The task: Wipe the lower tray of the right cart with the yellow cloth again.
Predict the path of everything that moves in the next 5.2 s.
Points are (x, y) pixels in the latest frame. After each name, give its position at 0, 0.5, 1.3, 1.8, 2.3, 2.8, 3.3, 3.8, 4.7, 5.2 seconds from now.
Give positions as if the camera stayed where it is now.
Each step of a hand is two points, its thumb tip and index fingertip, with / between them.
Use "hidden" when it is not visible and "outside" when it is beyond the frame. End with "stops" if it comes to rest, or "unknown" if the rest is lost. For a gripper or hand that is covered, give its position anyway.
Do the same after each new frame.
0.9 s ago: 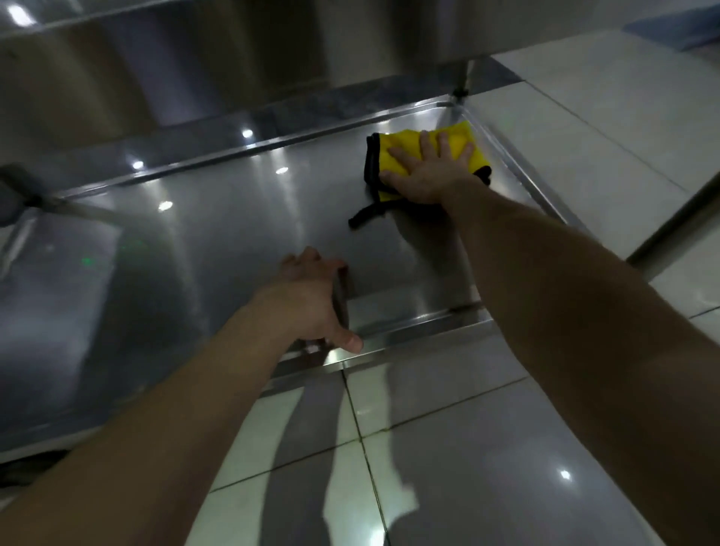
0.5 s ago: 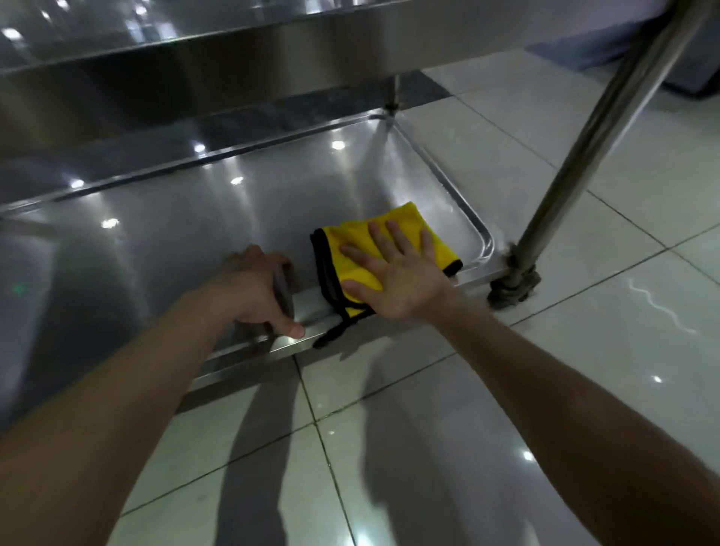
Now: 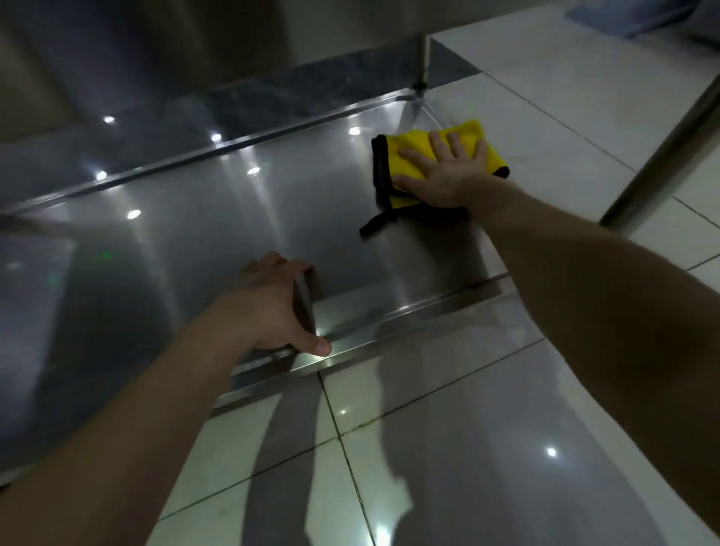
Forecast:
yellow cloth with black trim: (436, 165) (413, 205) (340, 238) (235, 219) (228, 334) (166, 366) (130, 235) (70, 341) outside outside
left hand: (337, 352)/(311, 258) (338, 352)/(308, 263) (143, 346)/(108, 313) (148, 336)/(110, 301) (128, 337)/(115, 301) outside outside outside outside outside
right hand: (395, 178)/(405, 149) (371, 222)/(376, 188) (292, 258)/(302, 219) (190, 245)/(197, 210) (183, 382)/(183, 325) (120, 429)/(117, 363) (75, 264)/(92, 228) (21, 385)/(26, 338) outside outside

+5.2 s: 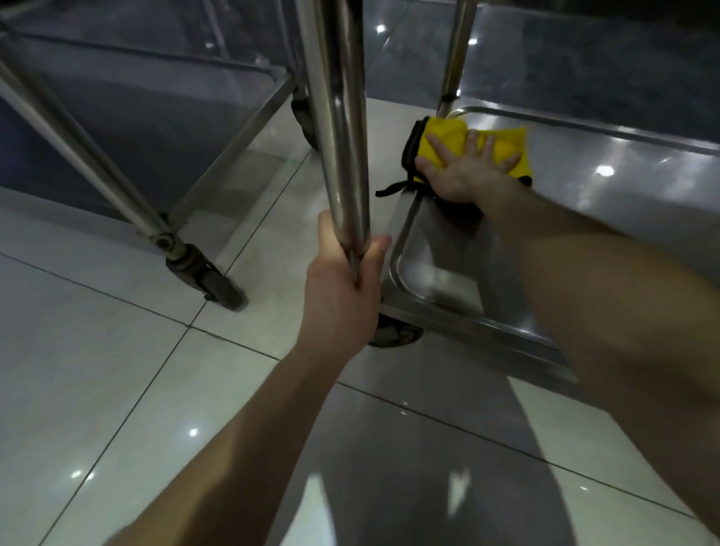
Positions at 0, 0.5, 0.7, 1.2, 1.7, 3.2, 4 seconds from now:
yellow cloth with black trim: (470, 156) (455, 289) (505, 316) (605, 333) (531, 350) hidden hidden
left hand: (376, 235)/(360, 234) (377, 232)/(353, 228) (379, 230)/(359, 227) (503, 343)/(463, 379) (533, 290)/(518, 262) unknown
right hand: (416, 158)/(432, 135) (404, 321)/(401, 272) (482, 350)/(455, 301) (658, 397)/(605, 312) (607, 438)/(593, 308) unknown

